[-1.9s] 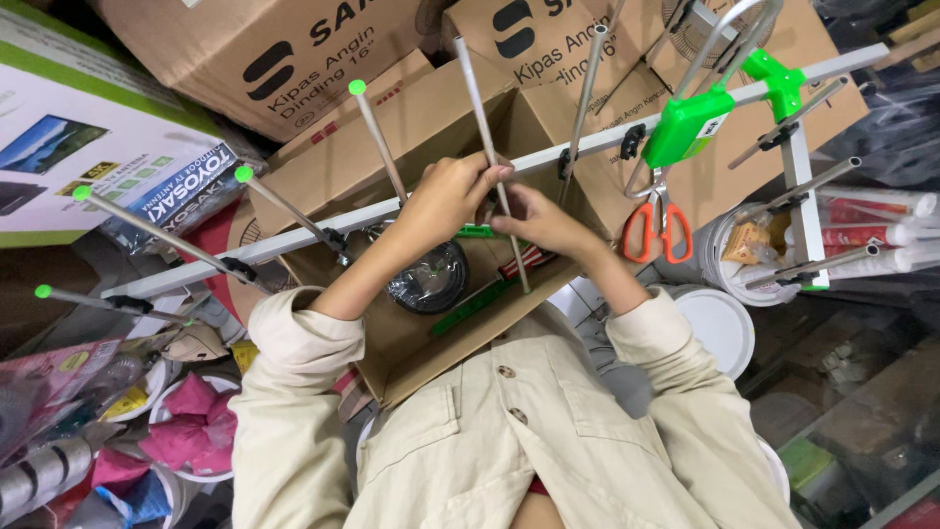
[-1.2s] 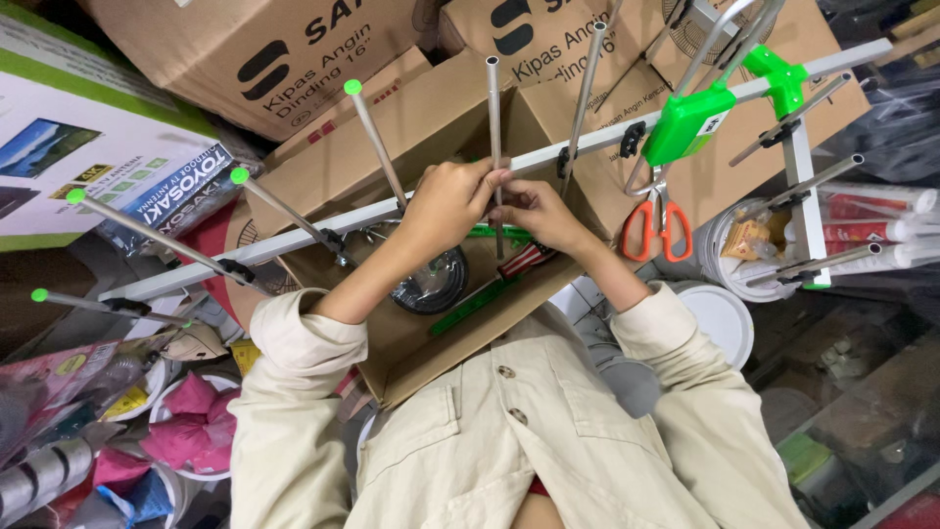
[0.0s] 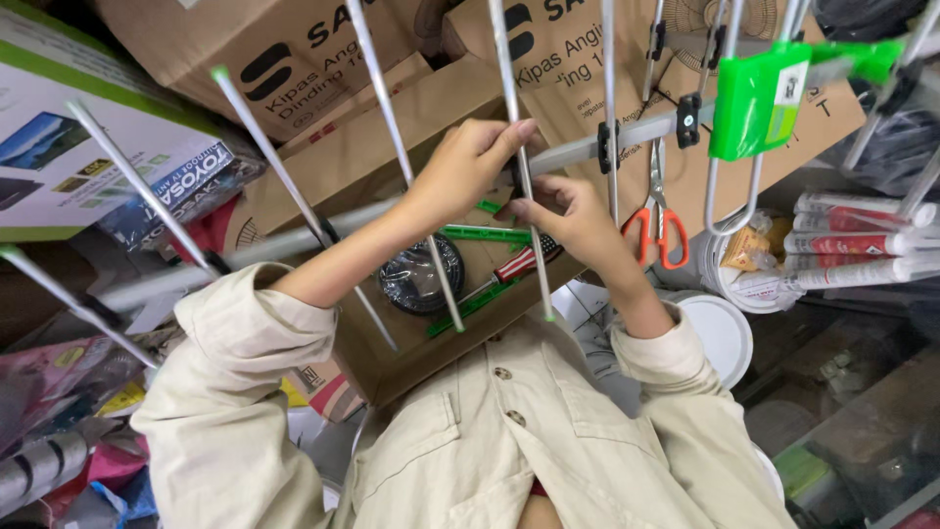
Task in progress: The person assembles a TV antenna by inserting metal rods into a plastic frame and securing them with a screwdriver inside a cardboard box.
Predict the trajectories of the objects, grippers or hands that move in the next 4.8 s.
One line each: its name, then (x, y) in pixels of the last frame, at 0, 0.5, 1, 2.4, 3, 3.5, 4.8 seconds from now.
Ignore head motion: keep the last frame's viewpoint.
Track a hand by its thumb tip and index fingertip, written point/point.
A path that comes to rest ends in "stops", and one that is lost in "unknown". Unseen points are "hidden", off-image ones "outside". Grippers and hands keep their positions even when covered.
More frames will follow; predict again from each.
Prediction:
aluminium rod: (523, 166) (508, 181) stops
left hand: (527, 125)/(522, 151) (511, 148)/(518, 160) (513, 139)/(522, 164) (517, 148)/(505, 170) (520, 150)/(516, 169) (517, 146)/(501, 173) (507, 154)/(468, 200)
right hand: (516, 204)/(506, 189) (521, 214)/(513, 204) (518, 210)/(516, 193) (513, 219)/(532, 165) stops

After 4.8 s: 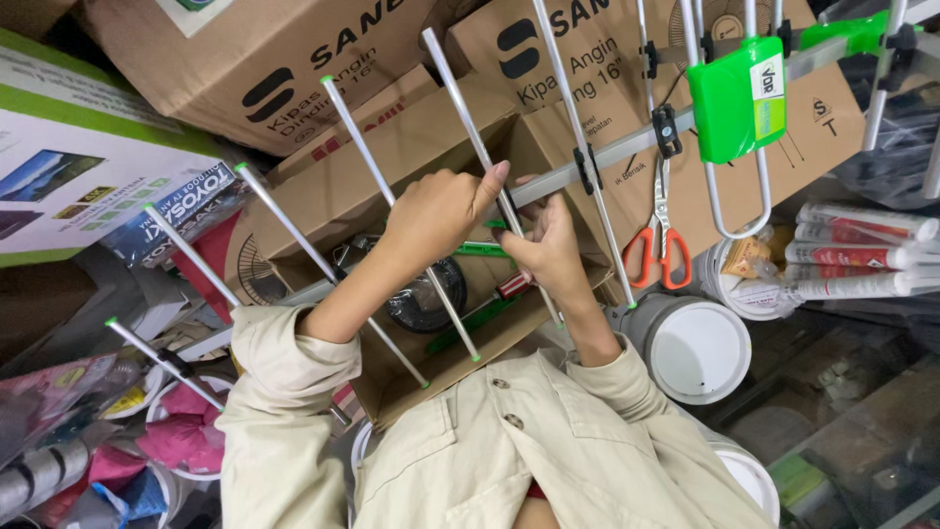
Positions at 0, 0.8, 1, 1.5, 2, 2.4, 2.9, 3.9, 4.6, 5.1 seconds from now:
silver TV antenna with green fittings: (543, 184) (540, 185) (542, 186) (528, 175) (538, 173) (542, 179) (543, 193) (520, 173) (524, 175) (543, 189)
aluminium rod: (502, 195) (500, 198) (505, 198) (488, 188) (501, 188) (504, 192) (508, 204) (484, 186) (489, 189) (501, 203)
left hand: (502, 176)/(464, 218) (499, 175)/(457, 224) (502, 169)/(460, 225) (497, 206)/(458, 220) (532, 243)/(466, 206) (533, 252)/(468, 219) (535, 258)/(480, 181) (503, 210)/(448, 214) (508, 215)/(453, 214) (522, 240)/(460, 219)
right hand: (502, 236)/(523, 183) (508, 250)/(510, 229) (518, 254)/(516, 238) (495, 165)/(492, 159) (465, 145)/(491, 174) (465, 132)/(490, 183) (468, 140)/(489, 171) (546, 330)/(537, 300) (580, 299)/(584, 258) (585, 218)/(575, 214)

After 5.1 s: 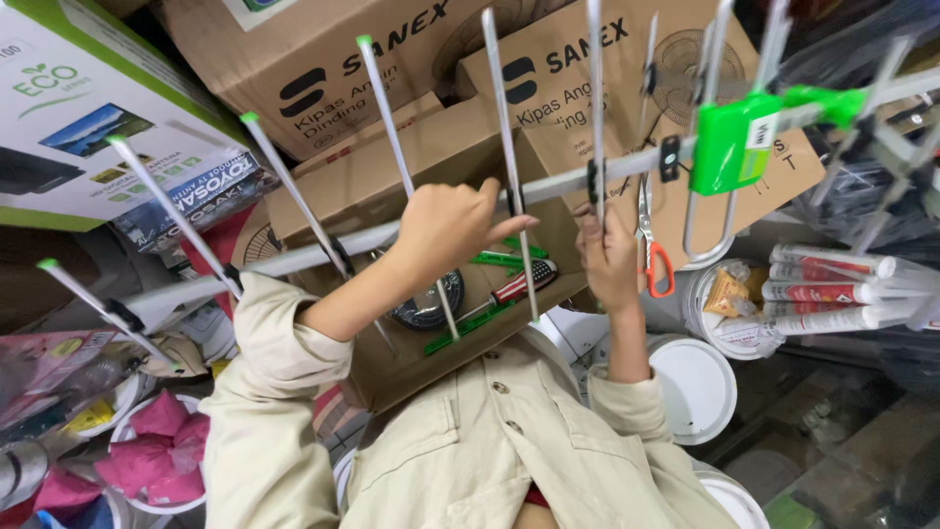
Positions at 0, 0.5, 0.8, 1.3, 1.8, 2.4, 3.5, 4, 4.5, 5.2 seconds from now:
silver TV antenna with green fittings: (552, 187) (541, 156) (525, 170) (515, 165) (520, 161) (523, 164) (515, 170) stops
aluminium rod: (515, 194) (509, 166) (496, 181) (482, 172) (485, 169) (488, 172) (484, 178) stops
left hand: (533, 229)/(475, 208) (522, 199)/(468, 186) (506, 208)/(460, 192) (497, 198)/(451, 172) (501, 201)/(452, 174) (506, 205)/(454, 186) stops
right hand: (589, 217)/(579, 216) (568, 184)/(558, 190) (548, 196)/(540, 201) (539, 216)/(532, 217) (570, 197)/(559, 210) (578, 185)/(560, 202) (523, 274)/(512, 272) (529, 266)/(531, 270) (535, 258)/(540, 267) (529, 263)/(532, 268)

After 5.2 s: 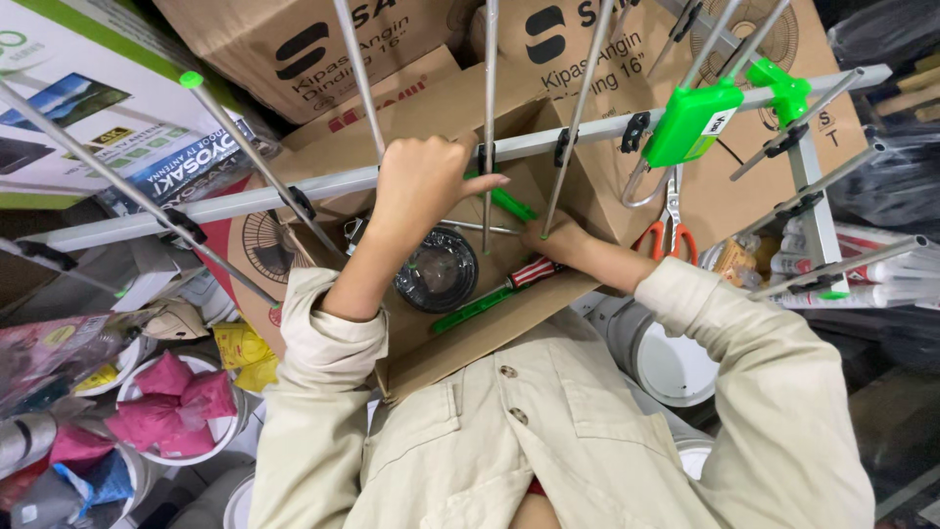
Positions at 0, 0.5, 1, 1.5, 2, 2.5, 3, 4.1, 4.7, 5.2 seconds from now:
silver TV antenna with green fittings: (524, 145) (525, 148) (523, 140) (534, 165) (541, 162) (537, 154) (538, 158) (537, 163) (536, 147) (535, 129)
aluminium rod: (489, 154) (491, 158) (489, 152) (504, 176) (508, 184) (506, 170) (508, 173) (508, 176) (505, 163) (506, 150)
small green end cap: hidden hidden hidden hidden (597, 109) (512, 17) (520, 41) (517, 52) (508, 35) (507, 21)
left hand: (507, 184)/(451, 159) (508, 186)/(452, 165) (506, 181)/(457, 154) (501, 136)/(499, 126) (441, 125)/(418, 102) (396, 90)/(418, 109) (398, 95)/(419, 116) (393, 91)/(415, 116) (396, 93)/(413, 118) (405, 100)/(418, 125)
right hand: (533, 235)/(536, 241) (528, 253)/(529, 253) (524, 247)/(519, 246) (525, 261)/(521, 256) (595, 118)/(609, 99) (516, 33)/(517, 14) (558, 39)/(519, 25) (508, 96)/(508, 39) (514, 63)/(491, 20) (520, 43)/(483, 11)

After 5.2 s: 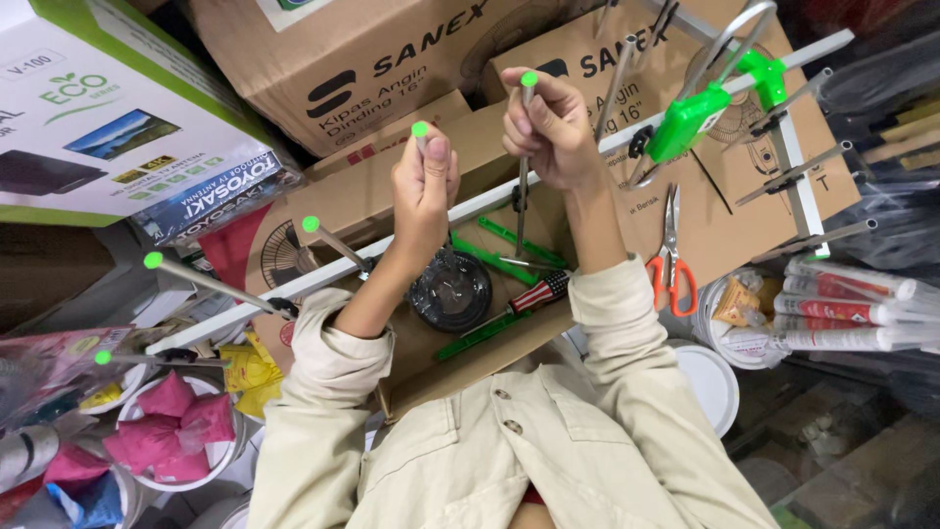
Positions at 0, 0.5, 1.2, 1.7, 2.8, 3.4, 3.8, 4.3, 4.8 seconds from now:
silver TV antenna with green fittings: (549, 170) (545, 172) (545, 168) (538, 162) (506, 191) (504, 196) stops
aluminium rod: (523, 188) (520, 189) (517, 184) (507, 174) (466, 205) (466, 212) stops
small green end cap: (529, 79) (520, 71) (513, 53) hidden hidden hidden hidden hidden (405, 37)
left hand: (436, 141)/(445, 163) (431, 138)/(442, 158) (429, 150)/(442, 158) (399, 73)/(425, 90) (534, 216)/(524, 155) (552, 217)/(508, 196) stops
right hand: (539, 98)/(508, 70) (528, 90)/(500, 61) (580, 194)/(591, 174) (569, 188)/(567, 189) (561, 214)/(551, 220) (568, 232)/(553, 236) (560, 283)/(557, 280) (531, 259)/(531, 260) (538, 264)/(538, 263)

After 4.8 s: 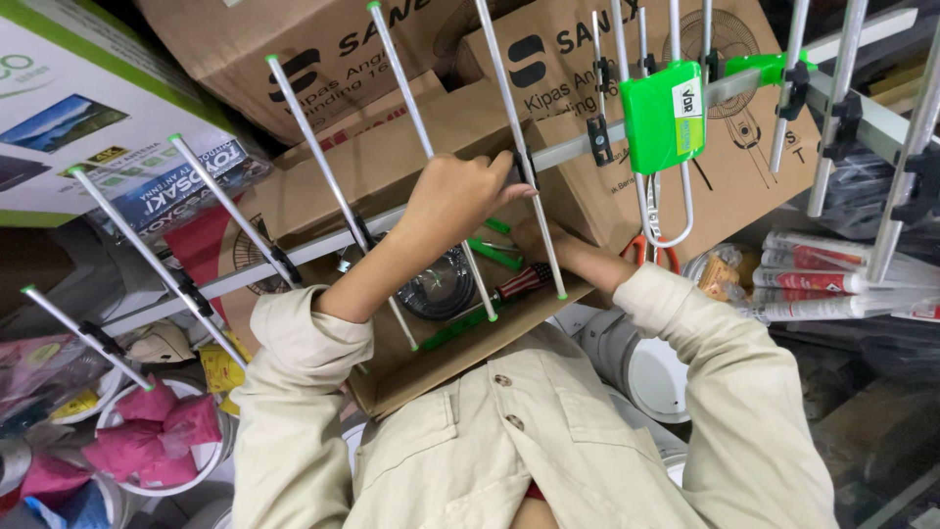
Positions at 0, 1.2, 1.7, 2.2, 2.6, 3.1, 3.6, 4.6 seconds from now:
silver TV antenna with green fittings: (486, 178) (495, 180) (520, 199) (523, 199) (530, 196) (524, 161) stops
aluminium rod: (445, 194) (457, 193) (485, 212) (488, 215) (493, 221) (463, 211) stops
small green end cap: (373, 6) (430, 15) (465, 93) (467, 109) (475, 118) (485, 180) stops
small green end cap: hidden (546, 219) (609, 89) (578, 68) (585, 70) (611, 140) (606, 139) (570, 147)
left hand: (533, 193)/(490, 177) (530, 195)/(501, 181) (510, 214)/(535, 167) (541, 236)/(561, 196) (498, 174)/(512, 169) (488, 189)/(489, 194) stops
right hand: (525, 244)/(526, 243) (542, 226)/(547, 212) (604, 95)/(619, 80) (593, 65)/(579, 55) (606, 64)/(598, 56) (627, 151)/(621, 126) (618, 133)/(623, 130) (584, 145)/(611, 129)

